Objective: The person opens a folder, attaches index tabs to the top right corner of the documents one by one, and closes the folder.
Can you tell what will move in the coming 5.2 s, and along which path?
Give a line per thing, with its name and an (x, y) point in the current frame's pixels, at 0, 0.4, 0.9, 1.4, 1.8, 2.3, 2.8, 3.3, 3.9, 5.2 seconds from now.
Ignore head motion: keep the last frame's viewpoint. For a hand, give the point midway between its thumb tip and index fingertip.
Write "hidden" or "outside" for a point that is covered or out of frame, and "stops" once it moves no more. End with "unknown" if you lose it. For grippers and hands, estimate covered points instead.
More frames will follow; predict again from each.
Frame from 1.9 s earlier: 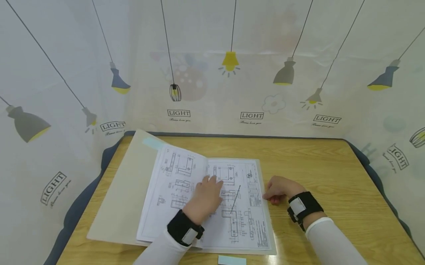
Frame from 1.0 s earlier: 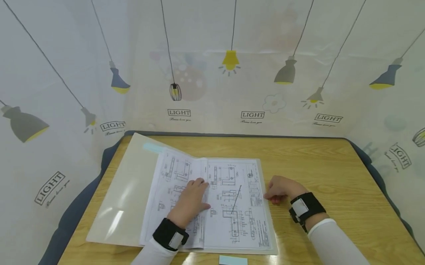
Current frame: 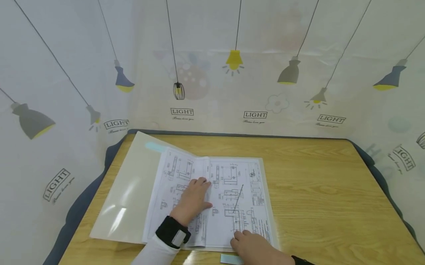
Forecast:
pad of light blue index tabs: (230, 259) (228, 259) (228, 261) (233, 231) (236, 213) (236, 214) (228, 211) (229, 213) stops
right hand: (231, 253) (229, 256) (227, 260) (235, 228) (237, 211) (236, 213) (236, 210) (238, 210) (237, 212) (233, 208)

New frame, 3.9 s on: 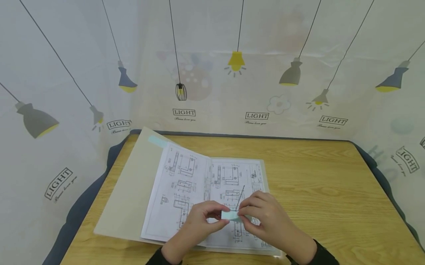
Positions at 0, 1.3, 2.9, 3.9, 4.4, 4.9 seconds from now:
pad of light blue index tabs: (231, 216) (231, 216) (243, 260) hidden hidden hidden
single light blue index tab: hidden (241, 214) (258, 186) (271, 184) stops
left hand: (230, 212) (231, 211) (239, 253) (236, 260) (227, 189) (214, 189)
right hand: (239, 213) (235, 208) (263, 183) (267, 180) stops

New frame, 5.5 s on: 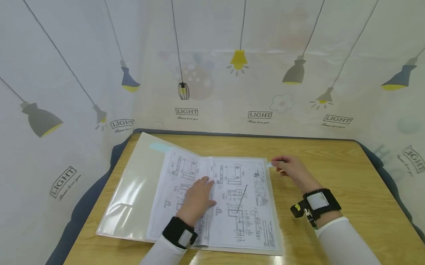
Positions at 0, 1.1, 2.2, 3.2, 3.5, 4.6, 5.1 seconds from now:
single light blue index tab: (271, 164) (264, 162) stops

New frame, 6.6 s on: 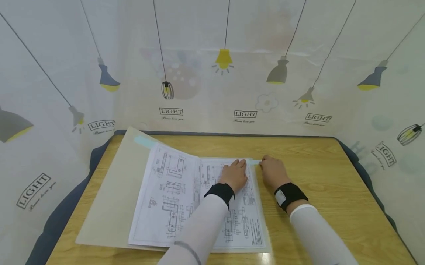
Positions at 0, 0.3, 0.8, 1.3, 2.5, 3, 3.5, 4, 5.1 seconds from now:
beige folder with technical drawings: (183, 198) (183, 198) (183, 198) (184, 199) (185, 201) (185, 201) (185, 199) (185, 199) (206, 200)
left hand: (245, 167) (242, 167) (219, 177) (196, 192) (199, 194) (199, 194) (177, 185) (82, 188) (158, 185)
right hand: (260, 165) (260, 164) (259, 163) (260, 164) (260, 184) (260, 196) stops

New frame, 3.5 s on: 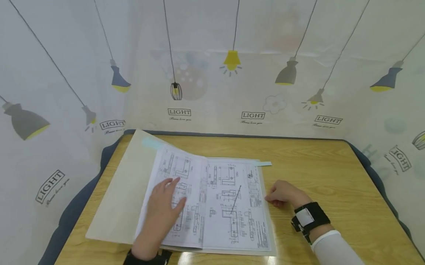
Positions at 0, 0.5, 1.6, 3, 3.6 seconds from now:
beige folder with technical drawings: (192, 199) (192, 199) (213, 200) (233, 201) (233, 202)
left hand: (184, 184) (94, 185) (166, 184) (218, 207) (219, 207)
right hand: (266, 197) (266, 197) (267, 197) (276, 192) (274, 179)

